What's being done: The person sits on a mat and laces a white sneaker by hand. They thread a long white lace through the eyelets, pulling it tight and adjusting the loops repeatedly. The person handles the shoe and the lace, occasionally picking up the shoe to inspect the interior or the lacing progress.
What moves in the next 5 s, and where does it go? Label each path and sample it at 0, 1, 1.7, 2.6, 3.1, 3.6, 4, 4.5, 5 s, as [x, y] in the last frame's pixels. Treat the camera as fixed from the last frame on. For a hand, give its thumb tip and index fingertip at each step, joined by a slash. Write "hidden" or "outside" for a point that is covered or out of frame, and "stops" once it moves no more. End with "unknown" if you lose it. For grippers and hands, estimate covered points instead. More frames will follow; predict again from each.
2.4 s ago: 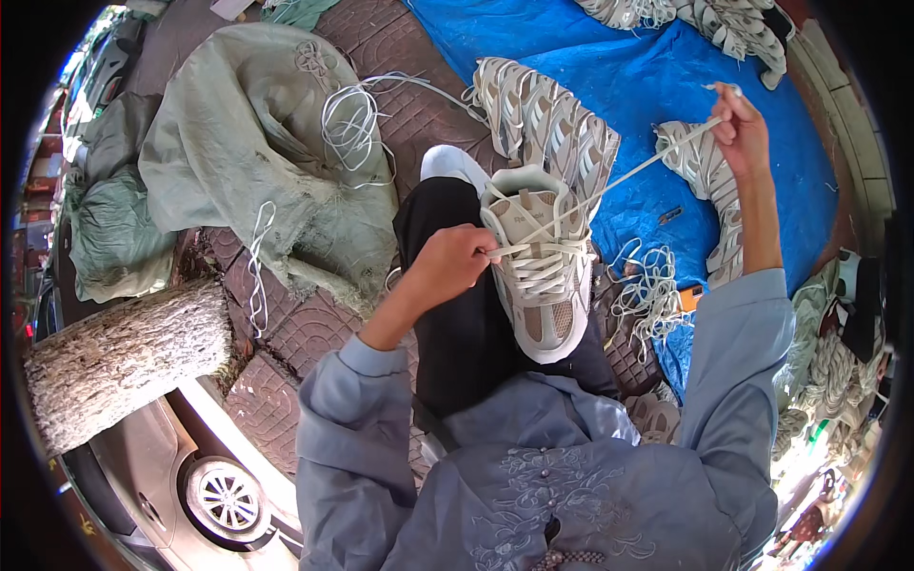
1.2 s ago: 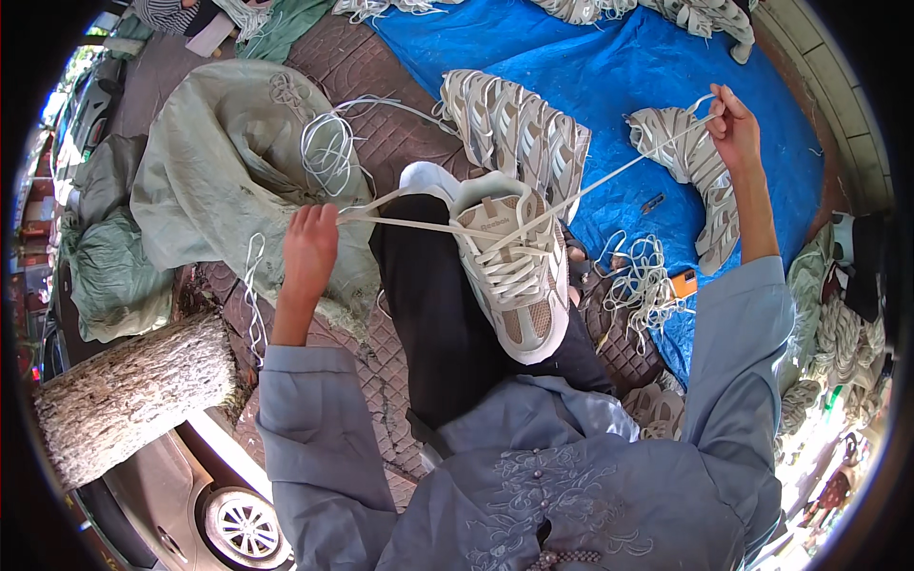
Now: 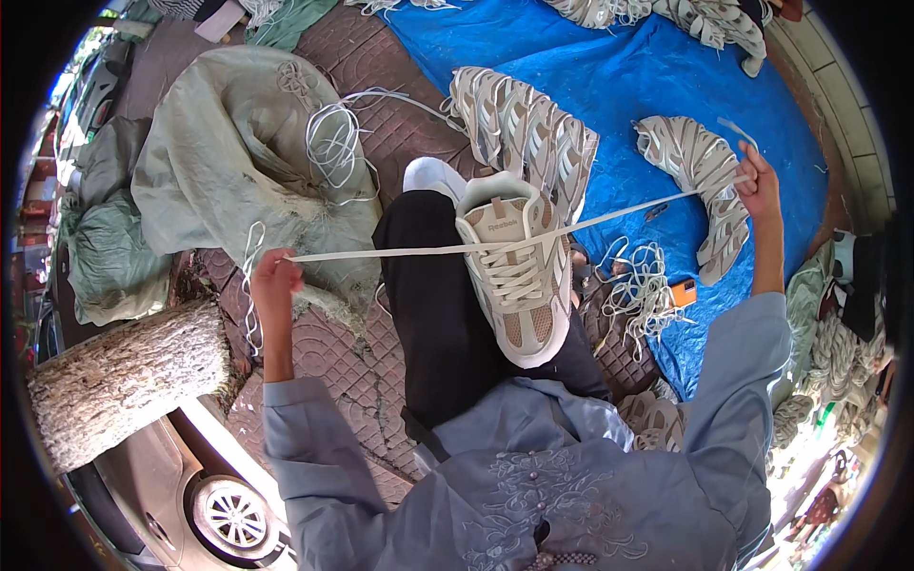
white shoelace: [510, 257] [506, 254] [516, 272] [512, 276] [512, 269] [514, 277] [513, 276] [514, 276] [487, 262]
left hand: [290, 264]/[292, 258] [181, 272]/[184, 265] [479, 253]/[479, 253] [474, 265]/[472, 253] [479, 256]/[471, 256] [512, 232]/[509, 231] [523, 241]/[522, 238] [521, 237]/[516, 236] [474, 277]/[489, 275]
right hand: [751, 147]/[738, 141] [755, 132]/[747, 121] [515, 266]/[512, 257] [530, 251]/[528, 243] [555, 251]/[549, 241] [538, 243]/[546, 243] [541, 249]/[545, 246] [541, 249]/[544, 242] [482, 293]/[477, 277]

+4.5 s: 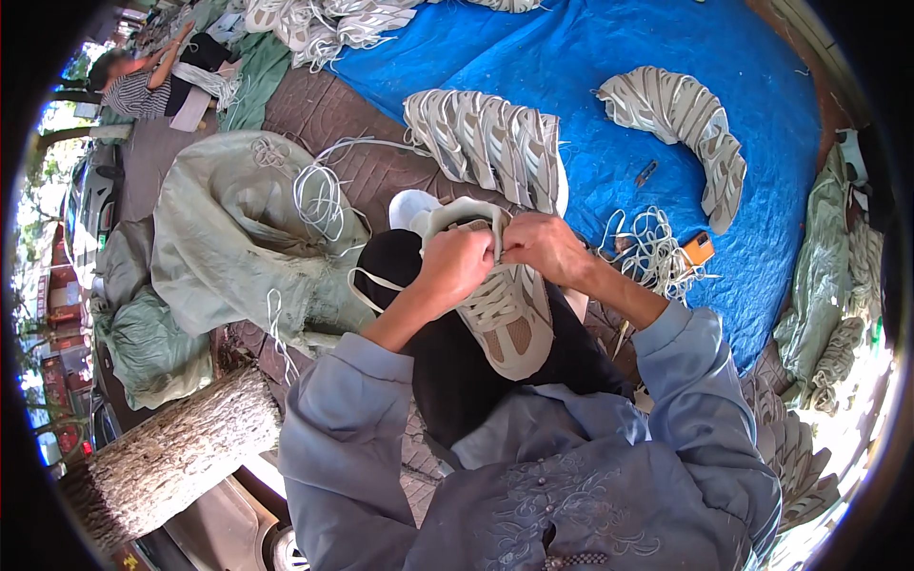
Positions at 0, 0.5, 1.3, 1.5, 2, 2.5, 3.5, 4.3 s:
beige and white sneaker upper: [497, 293] [483, 279] [483, 287] [488, 285] [488, 287] [494, 286] stops
white shoelace: [490, 290] [436, 292] [477, 272] [481, 274] [481, 294] [489, 276] [487, 281] [488, 285]
left hand: [487, 251]/[484, 251] [415, 312]/[429, 307] [253, 295]/[254, 290] [332, 264]/[331, 252] [438, 275]/[436, 275] [450, 278]/[447, 261] [478, 243]/[488, 243] [478, 243]/[479, 240]
right hand: [509, 257]/[510, 250] [449, 318]/[439, 305] [669, 92]/[654, 90] [522, 199]/[513, 198] [483, 284]/[476, 280] [512, 240]/[519, 237] [517, 241]/[522, 236] [508, 240]/[514, 238]

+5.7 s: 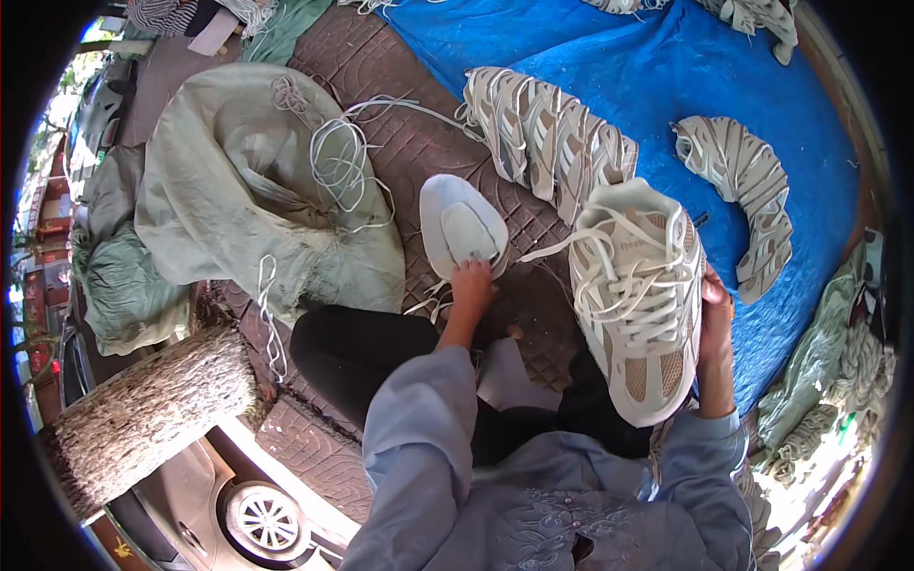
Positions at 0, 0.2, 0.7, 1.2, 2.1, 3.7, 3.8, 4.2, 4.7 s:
beige and white sneaker upper: [638, 300] [639, 277] [547, 240] [544, 232] [541, 225] [499, 382] [501, 382] [538, 380] [527, 365]
white shoelace: [633, 290] [617, 270] [516, 218] [516, 220] [516, 221] [498, 337] [499, 338] hidden hidden
short stack of sneaker uppers: [463, 226] [457, 232] [463, 422] [495, 317] [598, 302] [571, 345] [567, 343] [583, 346] [558, 336]
left hand: [490, 280]/[482, 274] [475, 275]/[474, 267] [378, 384]/[446, 340] [431, 178]/[463, 186] [526, 248]/[502, 230] [514, 363]/[516, 350] [514, 362]/[516, 348] [511, 363]/[522, 346] [505, 348]/[511, 331]
right hand: [704, 287]/[678, 248] [705, 249]/[672, 202] [577, 231]/[566, 218] [596, 284]/[579, 257] [648, 274]/[621, 245] [573, 453]/[570, 447] [565, 443]/[555, 435] [563, 446]/[547, 389] [548, 397]/[534, 374]

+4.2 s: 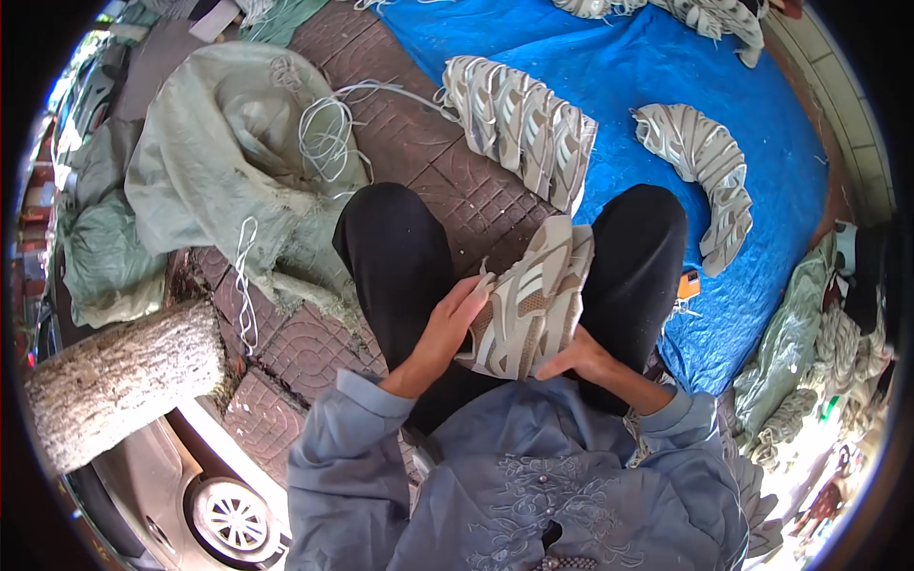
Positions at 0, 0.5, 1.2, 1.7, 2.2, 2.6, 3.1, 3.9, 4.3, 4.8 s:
beige and white sneaker upper: [507, 311] [495, 299] [503, 398] [627, 126] [594, 196] [591, 167] hidden hidden hidden hidden
short stack of sneaker uppers: [550, 303] [525, 293] [488, 362] [621, 138] [605, 233] [605, 198] [575, 215] [620, 190] stops
long stack of sneaker uppers: [521, 128] [521, 128] [521, 128] [521, 128] [521, 128] [525, 117] [521, 144] [560, 163] [562, 153] [562, 153]
beige and white sneaker upper: [724, 246] [724, 246] [724, 246] [724, 246] [724, 246] [724, 246] [724, 246] [724, 246] [715, 254] [788, 263]
left hand: [480, 292]/[490, 282] [474, 278]/[480, 270] [492, 305]/[502, 306] [492, 69]/[486, 85] [434, 71]/[419, 79] [446, 62]/[442, 76] [444, 96]/[450, 105] [447, 102]/[441, 120] [416, 88]/[400, 96] [539, 88]/[537, 82]
right hand: [536, 377]/[517, 324] [517, 330]/[503, 311] [535, 418]/[522, 356] [675, 143]/[662, 107] [616, 173]/[616, 174] [604, 161]/[598, 153] [584, 179]/[575, 172] [676, 201]/[677, 192] [718, 249]/[726, 250] [808, 256]/[801, 244]

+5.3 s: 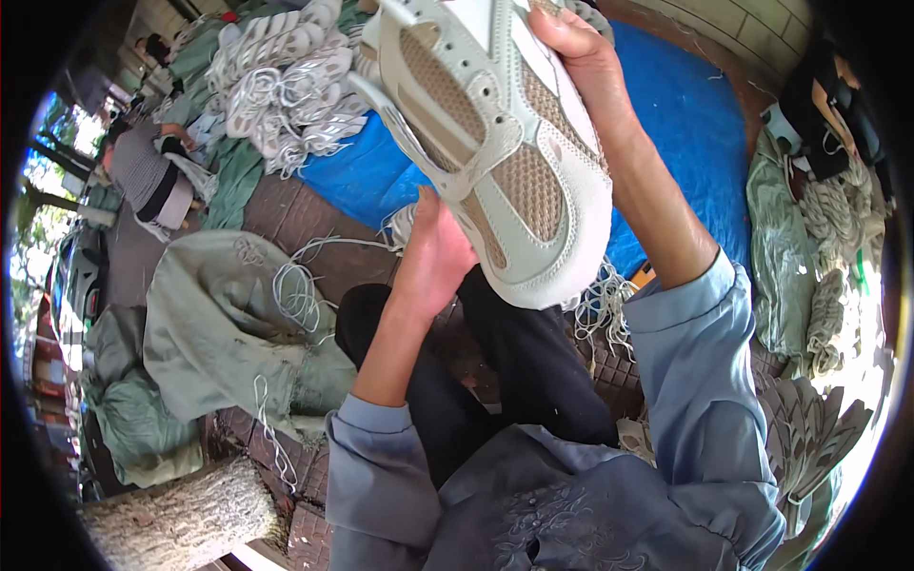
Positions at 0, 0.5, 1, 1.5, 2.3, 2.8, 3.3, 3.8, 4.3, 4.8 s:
beige and white sneaker upper: [493, 143] [502, 135] [509, 298] [458, 326] [456, 321] [462, 313] [453, 331] stops
white shoelace: hidden hidden hidden hidden [598, 301] [516, 290] [476, 348] stops
left hand: [429, 181]/[483, 176] [255, 97]/[268, 77] [439, 294]/[436, 290] [438, 284]/[428, 259] [433, 307]/[429, 287] [478, 364]/[468, 329] [474, 409]/[476, 379] [485, 404]/[483, 375] unknown

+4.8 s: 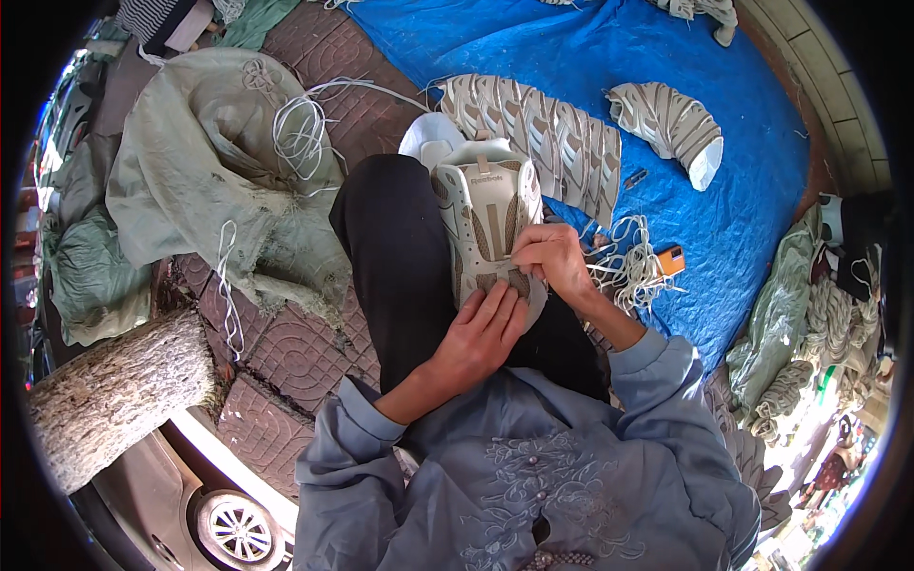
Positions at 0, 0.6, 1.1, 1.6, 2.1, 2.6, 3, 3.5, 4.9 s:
beige and white sneaker upper: [493, 236] [489, 231] [486, 229] [486, 229] [488, 219] [494, 203] [494, 232] [489, 225] [485, 235]
white shoelace: [517, 260] [511, 248] [509, 243] [499, 251] [559, 252] [546, 239] [512, 246] [502, 241] [470, 250]
left hand: [506, 334]/[518, 301] [508, 332]/[521, 297] [511, 329]/[524, 293] [506, 330]/[523, 295] [507, 332]/[525, 300] [511, 327]/[528, 298] [492, 295]/[500, 274] [479, 254]/[479, 252] [76, 323]/[71, 311]
right hand: [519, 257]/[519, 261] [518, 253]/[518, 250] [514, 249]/[514, 245] [503, 247]/[495, 246] [477, 271]/[479, 262] [451, 268]/[454, 258] [521, 242]/[517, 237] [508, 244]/[506, 234] [601, 246]/[607, 247]

